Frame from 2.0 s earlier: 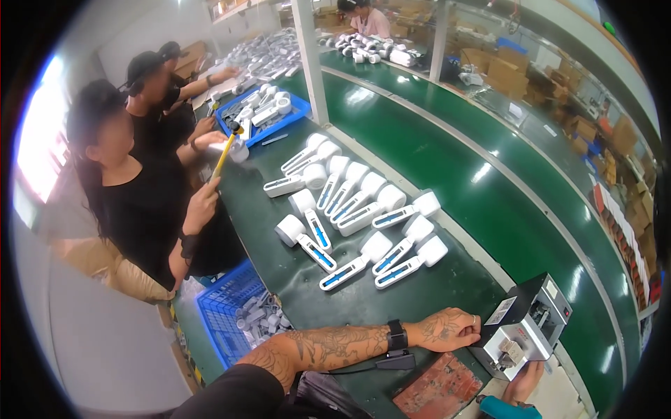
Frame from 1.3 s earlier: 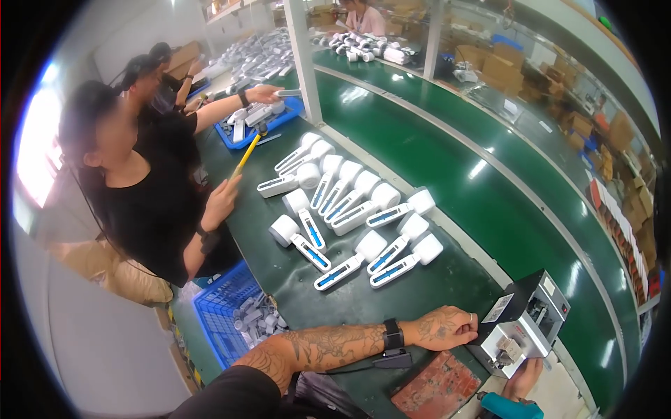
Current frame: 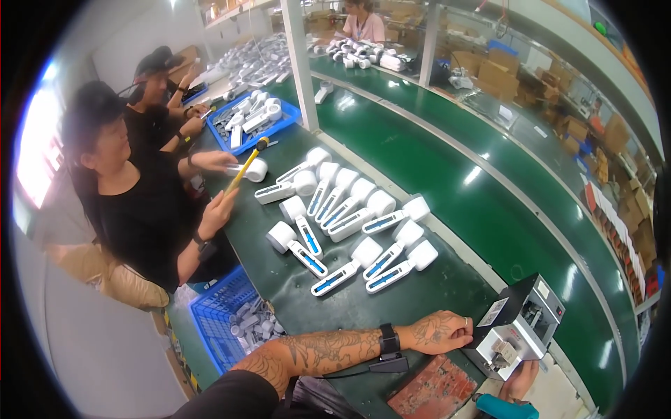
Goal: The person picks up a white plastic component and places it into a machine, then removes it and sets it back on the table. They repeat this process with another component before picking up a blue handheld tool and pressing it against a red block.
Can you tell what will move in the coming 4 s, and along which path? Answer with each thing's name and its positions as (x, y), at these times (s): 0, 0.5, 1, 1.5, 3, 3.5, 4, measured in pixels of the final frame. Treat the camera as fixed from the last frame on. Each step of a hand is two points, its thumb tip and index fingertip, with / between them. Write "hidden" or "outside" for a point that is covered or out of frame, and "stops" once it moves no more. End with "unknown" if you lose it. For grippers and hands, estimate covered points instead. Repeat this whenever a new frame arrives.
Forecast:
left hand: (469, 339)/(465, 337) (470, 339)/(466, 336) (470, 337)/(466, 335) (470, 336)/(466, 334) (461, 335)/(458, 331) (472, 331)/(473, 329) (481, 249)/(483, 263)
right hand: (531, 354)/(530, 345) (532, 356)/(531, 347) (532, 353)/(531, 344) (531, 352)/(529, 342) (519, 353)/(518, 344) (532, 353)/(529, 345) (557, 354)/(545, 356)

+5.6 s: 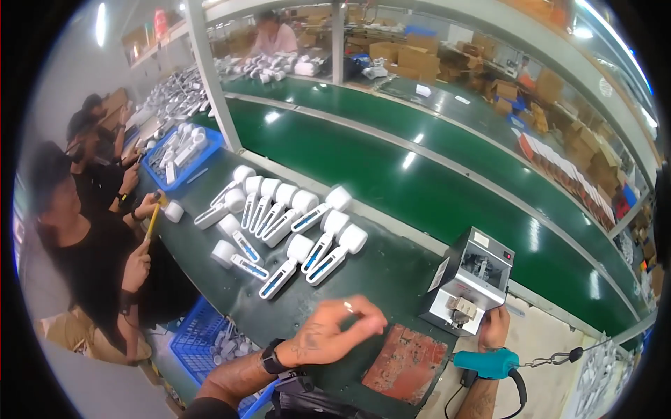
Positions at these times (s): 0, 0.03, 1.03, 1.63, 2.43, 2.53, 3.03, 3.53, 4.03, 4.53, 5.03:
left hand: (375, 323)/(379, 322) (370, 340)/(371, 337) (416, 292)/(424, 295) (342, 200)/(360, 178) (378, 198)/(389, 181) (384, 193)/(402, 178) (415, 296)/(422, 296) (417, 295)/(423, 295) (390, 203)/(411, 194) (421, 300)/(424, 294) (421, 302)/(423, 296)

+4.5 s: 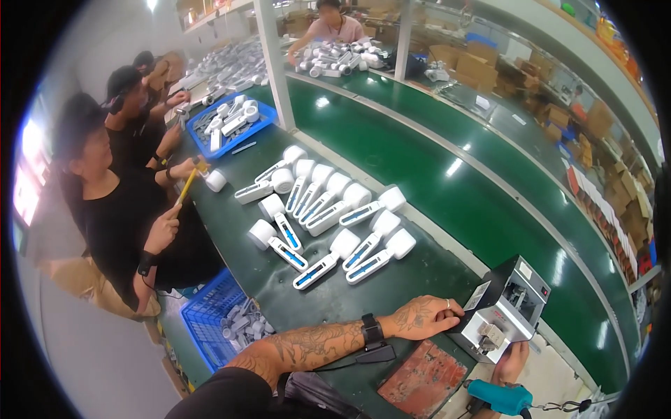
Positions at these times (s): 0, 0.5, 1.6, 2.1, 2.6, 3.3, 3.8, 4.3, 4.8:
left hand: (456, 320)/(459, 313) (454, 322)/(457, 315) (454, 319)/(456, 314) (454, 320)/(456, 316) (454, 320)/(456, 315) (455, 323)/(458, 316) (453, 321)/(456, 314) (454, 321)/(457, 314) (481, 270)/(491, 280)

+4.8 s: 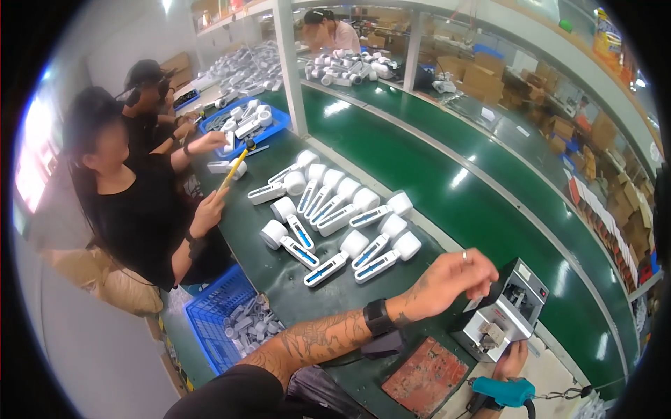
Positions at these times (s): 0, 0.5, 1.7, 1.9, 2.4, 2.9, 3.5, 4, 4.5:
left hand: (479, 267)/(488, 277) (454, 322)/(460, 314) (453, 323)/(459, 313) (452, 322)/(458, 313) (453, 323)/(458, 313) (444, 322)/(451, 314) (439, 314)/(446, 308) (440, 312)/(443, 308) (445, 323)/(448, 316)
right hand: (516, 337)/(514, 329) (514, 338)/(512, 330) (514, 338)/(512, 330) (513, 337)/(511, 330) (514, 338)/(512, 330) (507, 337)/(502, 335) (502, 328)/(494, 328) (501, 331)/(494, 332) (501, 343)/(503, 332)

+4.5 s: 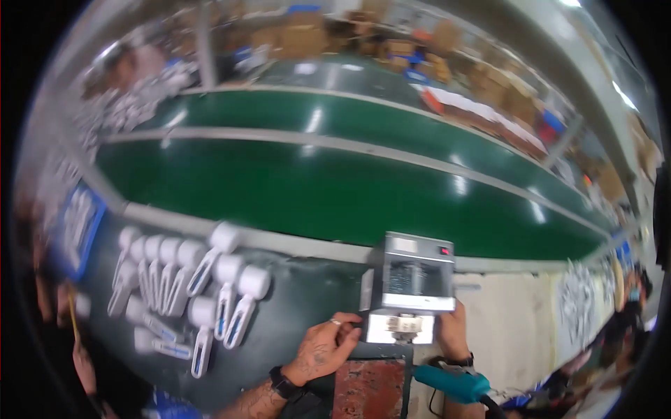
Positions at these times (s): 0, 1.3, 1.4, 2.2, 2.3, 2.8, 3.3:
right hand: (435, 306)/(430, 292) (454, 280)/(447, 272) (454, 282)/(447, 274) (453, 289)/(446, 280) (453, 288)/(446, 280) (458, 287)/(452, 279) (457, 281)/(450, 273)

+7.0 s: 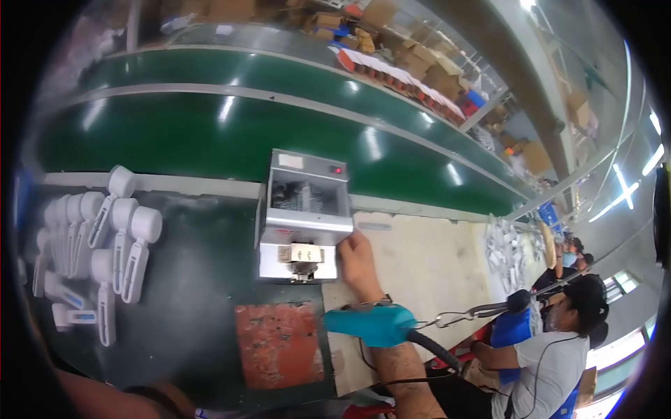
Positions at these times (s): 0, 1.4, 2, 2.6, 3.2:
right hand: (343, 237)/(337, 234) (332, 231)/(329, 235) (361, 230)/(354, 223) stops

